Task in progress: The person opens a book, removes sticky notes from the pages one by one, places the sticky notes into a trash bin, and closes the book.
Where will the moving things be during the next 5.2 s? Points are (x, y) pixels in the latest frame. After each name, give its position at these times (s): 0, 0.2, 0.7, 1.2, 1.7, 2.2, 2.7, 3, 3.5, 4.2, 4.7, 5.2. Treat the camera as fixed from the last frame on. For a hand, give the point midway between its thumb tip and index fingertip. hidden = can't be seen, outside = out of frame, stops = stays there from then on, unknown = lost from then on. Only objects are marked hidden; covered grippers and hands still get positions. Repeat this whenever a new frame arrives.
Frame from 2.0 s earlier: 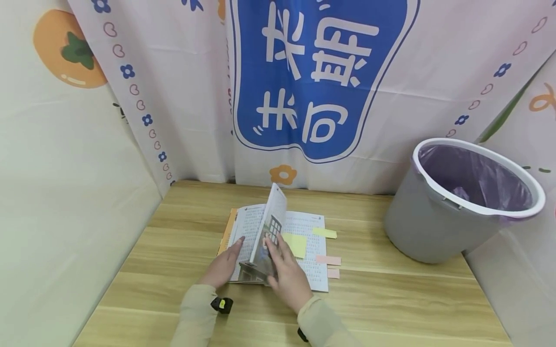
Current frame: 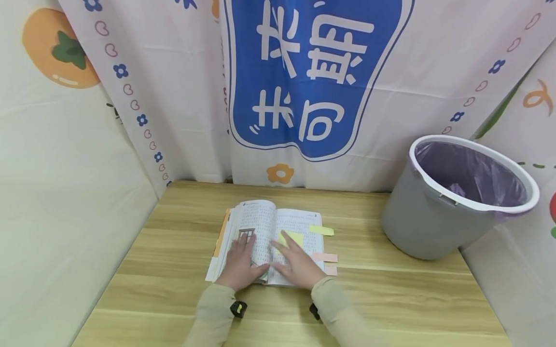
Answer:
square yellow sticky note: (290, 242) (290, 242) (290, 242) (288, 242) (290, 238) (291, 234) (294, 230) (298, 221) (335, 202) (472, 173) (473, 168) hidden
left hand: (255, 249) (264, 252) (270, 254) unknown
right hand: (264, 254) (278, 246) (284, 250) (286, 248) (287, 246) (290, 242) (294, 231) (298, 225) (340, 209) (483, 182) (484, 173) (472, 180)

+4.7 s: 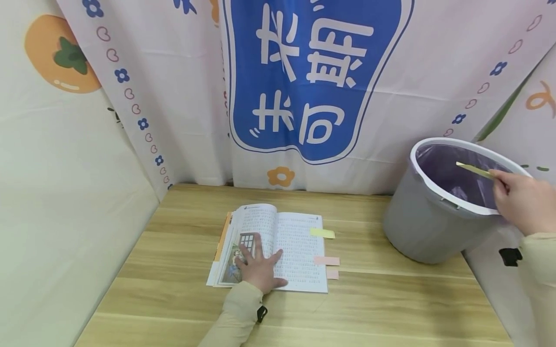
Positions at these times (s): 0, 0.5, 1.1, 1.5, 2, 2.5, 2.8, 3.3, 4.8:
narrow yellow sticky tab: (322, 233) (322, 233) (322, 233) (322, 233) (323, 235) (322, 236) (321, 236) (320, 233) (326, 216)
right hand: (486, 176) (474, 183) (418, 194) (345, 229) (322, 238) (319, 239) (319, 240) (319, 236) (327, 219)

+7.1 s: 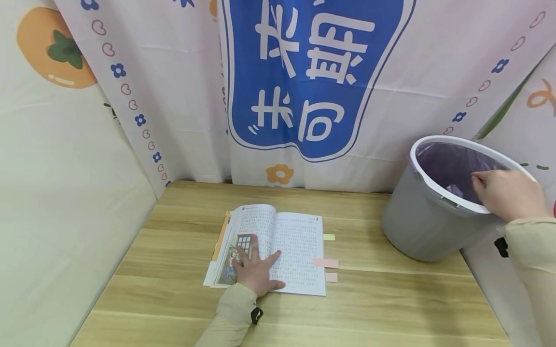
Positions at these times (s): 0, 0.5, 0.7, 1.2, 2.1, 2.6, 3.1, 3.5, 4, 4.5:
right hand: (465, 178) (467, 175) (467, 171) (403, 201) (342, 260) (325, 264) (319, 265) stops

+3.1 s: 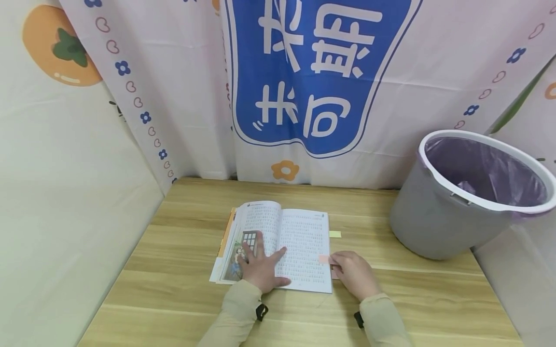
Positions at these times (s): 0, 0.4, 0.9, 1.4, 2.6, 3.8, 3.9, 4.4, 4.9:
narrow pink sticky tab: (328, 259) (327, 260) (326, 259) (326, 259) (364, 227) (486, 160) (485, 160) (478, 163) (472, 167)
right hand: (324, 262) (324, 263) (321, 261) (322, 261) (362, 229) (492, 164) (491, 164) (482, 168) (474, 172)

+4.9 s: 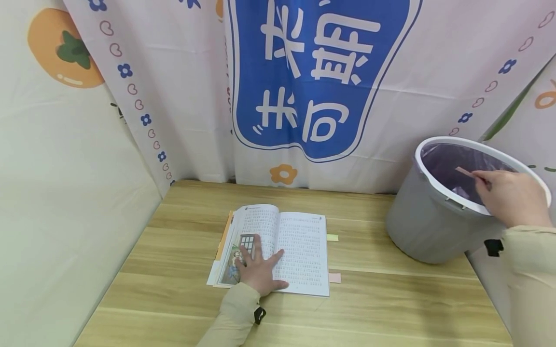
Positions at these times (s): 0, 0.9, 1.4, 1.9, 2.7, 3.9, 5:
right hand: (467, 177) (466, 172) (412, 208) (356, 250) (325, 278) (321, 274) (322, 268)

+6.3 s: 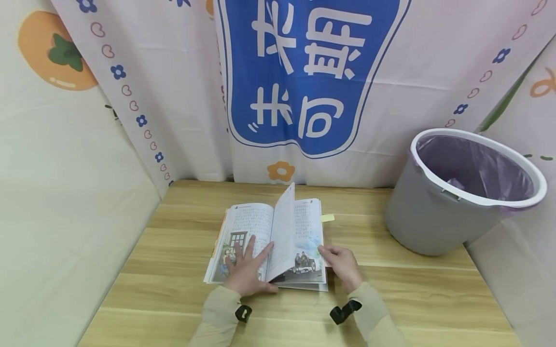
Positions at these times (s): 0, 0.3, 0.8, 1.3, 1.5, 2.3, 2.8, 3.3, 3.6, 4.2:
left hand: (268, 265) (256, 258) (216, 237) (216, 240) (210, 236) (201, 236) (210, 237) (242, 241) (267, 255) unknown
right hand: (311, 247) (308, 246) (302, 241) (285, 237) (281, 234) (288, 236) (300, 241) (306, 253) (308, 257) (308, 259)

